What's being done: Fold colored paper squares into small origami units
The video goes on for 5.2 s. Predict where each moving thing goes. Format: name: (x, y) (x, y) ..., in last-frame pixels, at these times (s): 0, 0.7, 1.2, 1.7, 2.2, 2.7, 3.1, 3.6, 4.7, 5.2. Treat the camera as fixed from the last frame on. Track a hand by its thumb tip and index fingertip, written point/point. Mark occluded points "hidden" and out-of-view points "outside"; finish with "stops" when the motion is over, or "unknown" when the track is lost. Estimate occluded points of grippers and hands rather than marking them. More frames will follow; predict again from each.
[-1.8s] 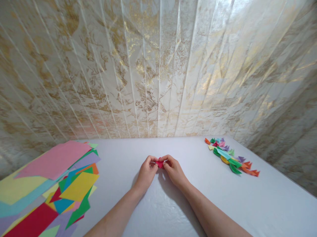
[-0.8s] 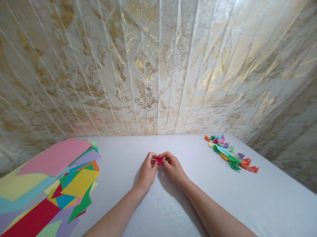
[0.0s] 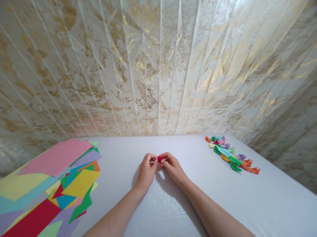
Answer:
small red folded origami paper: (160, 160) (158, 161) (157, 162) (158, 162) (157, 161) (157, 161) (159, 162) (159, 162) (158, 162) (159, 166)

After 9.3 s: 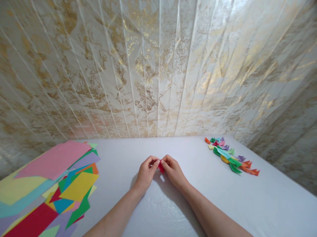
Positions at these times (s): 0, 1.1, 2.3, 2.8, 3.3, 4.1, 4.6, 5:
right hand: (160, 160)/(162, 166) (159, 163)/(160, 166) (161, 160)/(162, 164) (159, 163)/(160, 161) (159, 164)/(159, 159) (157, 166)/(157, 161) (158, 165)/(159, 157) (158, 162)/(161, 169)

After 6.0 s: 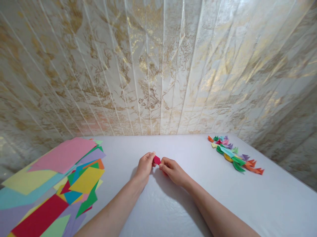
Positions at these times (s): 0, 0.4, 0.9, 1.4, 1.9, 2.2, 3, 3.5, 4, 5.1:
small red folded origami paper: (157, 160) (159, 157) (159, 157) (164, 158) stops
left hand: (156, 152)/(155, 161) (162, 154)/(161, 161) (156, 151)/(158, 159) (164, 159)/(165, 159) (161, 156)/(161, 159) (163, 158)/(163, 160) (162, 158)/(162, 159) (163, 161)/(159, 157) (163, 161)/(162, 160) (163, 161)/(161, 161)
right hand: (159, 165)/(163, 170) (160, 161)/(164, 168) (161, 162)/(164, 168) (164, 166)/(161, 165) (165, 158)/(165, 162) stops

